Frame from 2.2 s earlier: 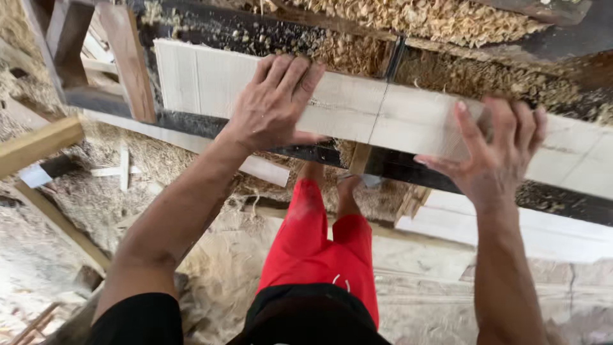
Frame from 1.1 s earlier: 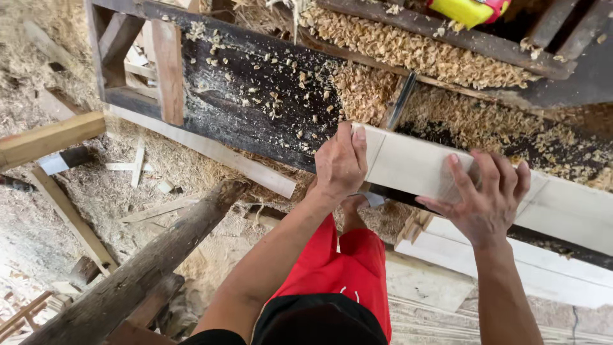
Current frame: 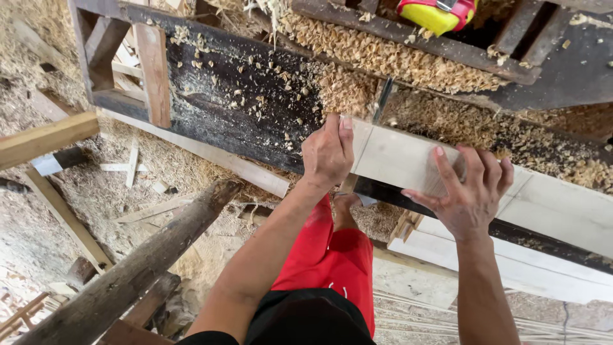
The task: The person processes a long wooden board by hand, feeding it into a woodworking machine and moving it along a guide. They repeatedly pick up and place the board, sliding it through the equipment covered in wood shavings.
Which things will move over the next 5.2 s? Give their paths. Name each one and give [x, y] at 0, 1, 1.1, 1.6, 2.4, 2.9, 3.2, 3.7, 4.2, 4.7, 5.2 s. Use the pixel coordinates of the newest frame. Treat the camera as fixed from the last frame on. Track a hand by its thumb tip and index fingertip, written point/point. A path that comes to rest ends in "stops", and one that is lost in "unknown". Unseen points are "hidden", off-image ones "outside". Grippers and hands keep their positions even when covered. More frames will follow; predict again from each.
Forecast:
pale wooden board: [503, 190] [549, 299] [553, 333] outside outside outside outside [600, 304] stops
pale, slightly curved wooden board: [196, 149] [196, 149] [196, 149] [196, 149] [196, 149] [196, 149] [196, 149] [196, 149] [247, 177] outside [291, 332]
left hand: [346, 125]/[341, 125] [310, 164]/[306, 152] [297, 170]/[294, 157] [419, 211]/[413, 188] [438, 320]/[420, 300] [460, 303]/[451, 281] [401, 236]/[393, 229] [318, 201]/[315, 203] [308, 196]/[315, 200] [338, 261]/[362, 278] [309, 234]/[335, 221]
right hand: [404, 193]/[437, 154] [382, 222]/[406, 189] [392, 224]/[406, 198] outside [451, 324]/[444, 303] [442, 301]/[438, 294] [443, 279]/[441, 274] [393, 267]/[391, 263] [382, 264]/[383, 260] [403, 316]/[410, 297] [440, 315]/[445, 291]

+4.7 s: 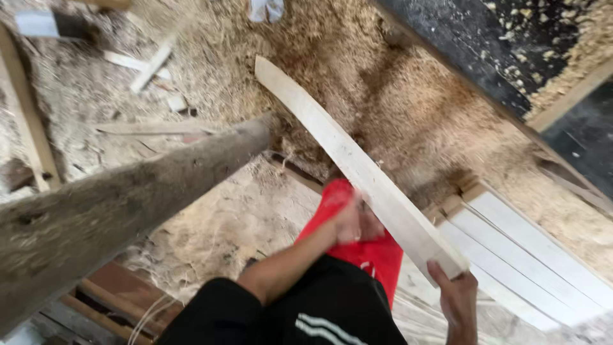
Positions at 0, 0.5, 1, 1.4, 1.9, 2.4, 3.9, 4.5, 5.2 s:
pale, slightly curved wooden board: [356, 168] [372, 143] [423, 53] [421, 36] outside outside [489, 14] [495, 1] outside
left hand: [362, 195]/[380, 222] [356, 141]/[381, 147] [424, 42]/[422, 60] [465, 93]/[439, 88] [508, 149]/[556, 82] [554, 138]/[605, 67] [584, 130]/outside [540, 158]/[596, 93] [547, 125]/[588, 64]
right hand: [429, 263]/[437, 251] [499, 252]/[510, 231] [596, 182]/[599, 172] [610, 184]/[600, 173] outside outside outside outside outside

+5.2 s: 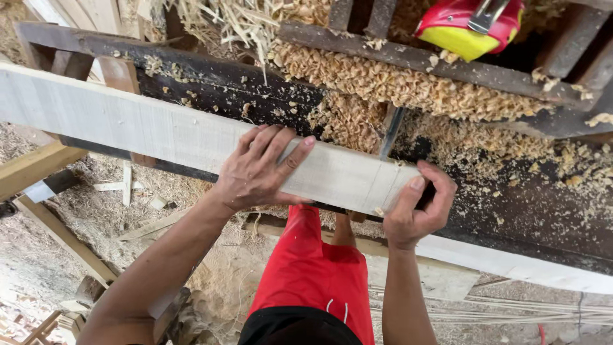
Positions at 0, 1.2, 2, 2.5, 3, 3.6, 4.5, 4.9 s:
pale, slightly curved wooden board: [182, 136] [171, 141] [308, 192] [318, 181] [319, 181] [324, 161] [387, 213] [389, 200]
left hand: [308, 206]/[308, 139] [306, 204]/[302, 137] [302, 224]/[296, 156] [313, 219]/[307, 144] [312, 221]/[308, 144] [316, 200]/[309, 119] [293, 232]/[277, 166] [312, 226]/[300, 151]
right hand: [419, 181]/[423, 172] [417, 176]/[419, 170] [393, 245]/[435, 207] [388, 230]/[429, 191] [387, 229]/[429, 190] [398, 208]/[440, 160] [392, 246]/[430, 197] [393, 223]/[431, 181]

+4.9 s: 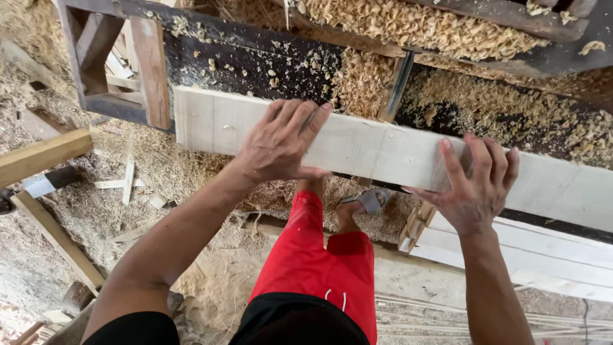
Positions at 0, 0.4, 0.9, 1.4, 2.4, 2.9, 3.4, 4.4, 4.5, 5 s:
pale, slightly curved wooden board: [402, 156] [404, 151] [404, 144] [404, 140] [436, 158] [534, 177] [532, 156] [549, 150] [551, 149] [580, 163]
left hand: [327, 181]/[321, 102] [328, 174]/[326, 95] [328, 173]/[328, 90] [328, 162]/[324, 83] [257, 116]/[248, 97] [339, 118]/[342, 112] [368, 101]/[366, 101] [373, 88]/[370, 87] [374, 84]/[370, 83] [378, 85]/[373, 87]
right hand: [405, 187]/[442, 143] [404, 182]/[446, 140] [406, 178]/[447, 136] [407, 175]/[447, 133] [447, 192]/[494, 140] [415, 187]/[462, 144] [433, 172]/[471, 133] [433, 165]/[474, 125] [435, 162]/[476, 121] [438, 159]/[481, 114]

